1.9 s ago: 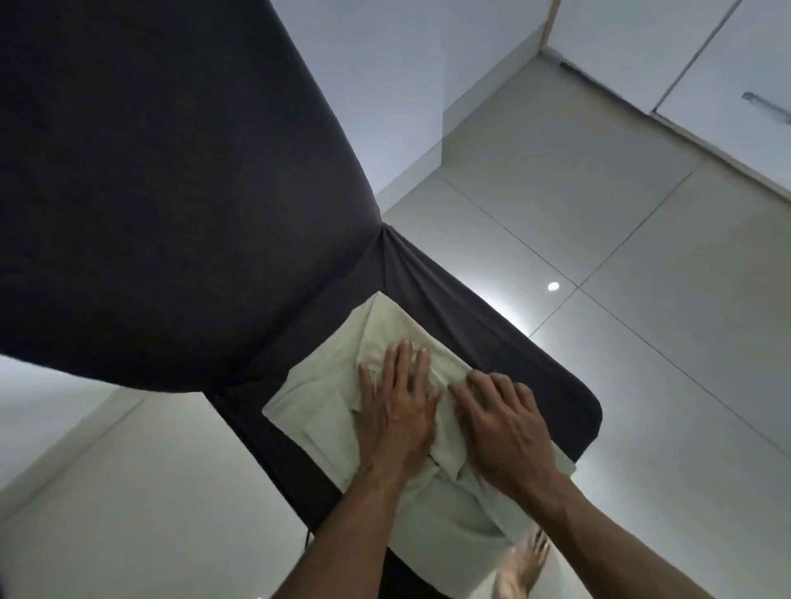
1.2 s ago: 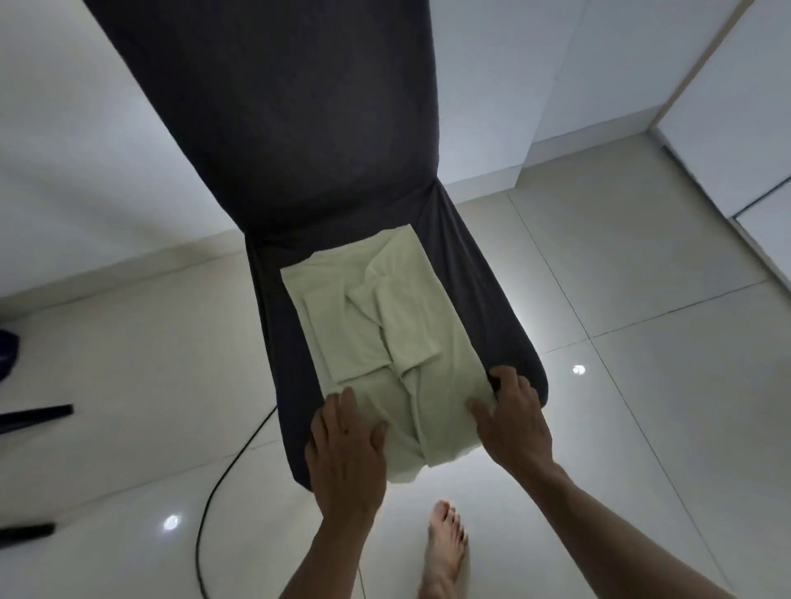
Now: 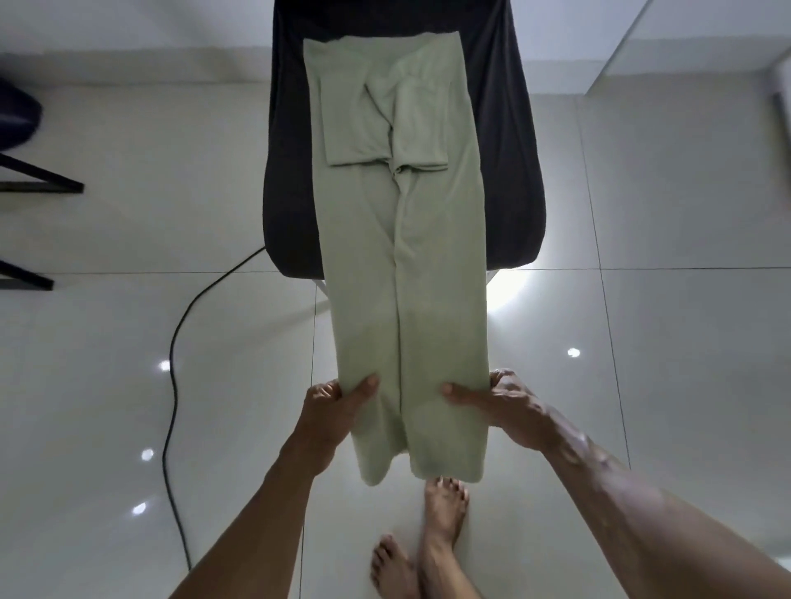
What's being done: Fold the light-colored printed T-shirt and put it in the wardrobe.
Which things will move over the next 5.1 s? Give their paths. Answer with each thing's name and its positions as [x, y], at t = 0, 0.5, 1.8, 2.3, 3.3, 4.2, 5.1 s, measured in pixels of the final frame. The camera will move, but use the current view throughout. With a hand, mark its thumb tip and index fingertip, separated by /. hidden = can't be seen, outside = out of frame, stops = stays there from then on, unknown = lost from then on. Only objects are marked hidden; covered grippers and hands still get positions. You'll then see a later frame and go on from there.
light green printed T-shirt: [398, 253] [396, 276] [394, 114] [397, 130] [392, 129] [381, 100] [391, 83]
left hand: [384, 380]/[380, 388] [365, 416]/[359, 426] [350, 63]/[339, 85] [330, 48]/[330, 67] [342, 198]/[320, 194] [449, 111]/[418, 147] outside/[373, 4]
right hand: [441, 395]/[442, 395] [464, 404]/[459, 411] [428, 40]/[436, 62] [444, 36]/[448, 56] [467, 186]/[475, 204] [426, 173]/[409, 185] [452, 115]/[427, 174]

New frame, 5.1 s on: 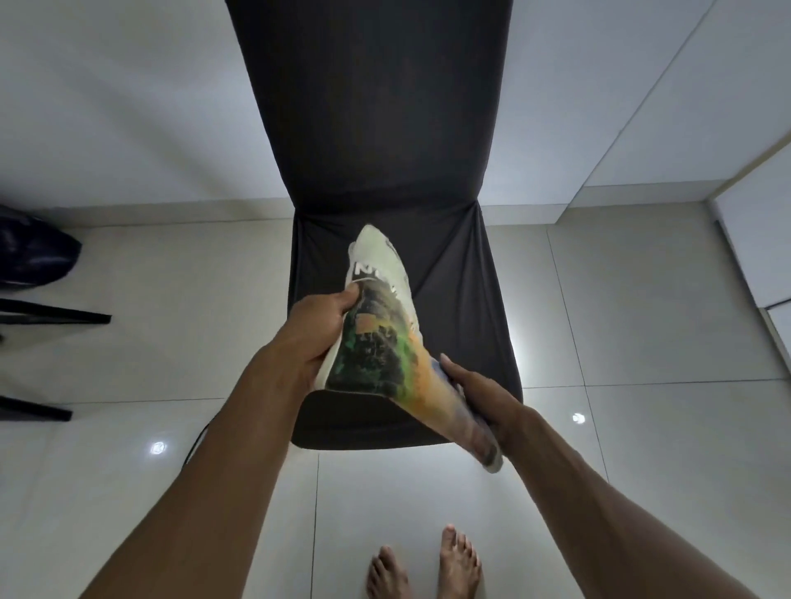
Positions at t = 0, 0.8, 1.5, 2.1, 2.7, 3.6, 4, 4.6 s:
light green printed T-shirt: [389, 346] [397, 278] [402, 340] [399, 337] [397, 336] [398, 332] [434, 312] hidden
left hand: [364, 287]/[376, 313] [319, 259]/[332, 276] [344, 327]/[332, 338] [337, 312]/[320, 327] [343, 357]/[332, 381] [365, 304]/[362, 301] [406, 261]/[408, 254] unknown
right hand: [437, 358]/[419, 388] [450, 235]/[448, 254] [455, 326]/[467, 331] [454, 307]/[468, 310] [455, 345]/[469, 367] [431, 302]/[428, 303] [467, 270]/[452, 255] unknown

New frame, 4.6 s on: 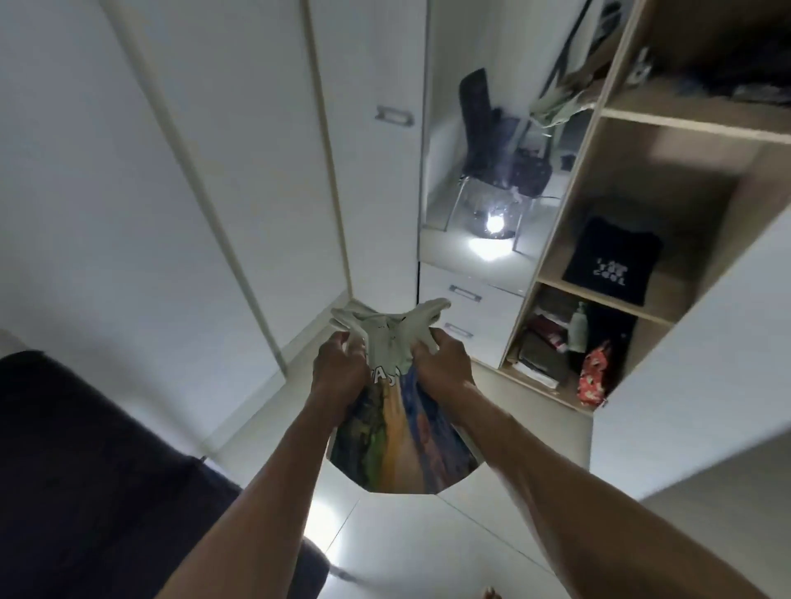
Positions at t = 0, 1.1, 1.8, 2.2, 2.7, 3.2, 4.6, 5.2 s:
light green printed T-shirt: [395, 395] [638, 259] [622, 262] [618, 269] [615, 273] [613, 277] [617, 268] [618, 269]
left hand: [356, 335]/[359, 337] [638, 206]/[637, 212] [617, 223]/[618, 221] [620, 234]/[596, 253] [592, 258]/[581, 266] [605, 242]/[581, 254] [613, 249]/[613, 250] [599, 262]/[597, 267]
right hand: [416, 342]/[413, 332] [683, 221]/[678, 215] [659, 232]/[662, 226] [649, 255]/[649, 267] [653, 271]/[660, 282] [658, 253]/[665, 268] [649, 259]/[649, 254] [638, 284]/[637, 274]

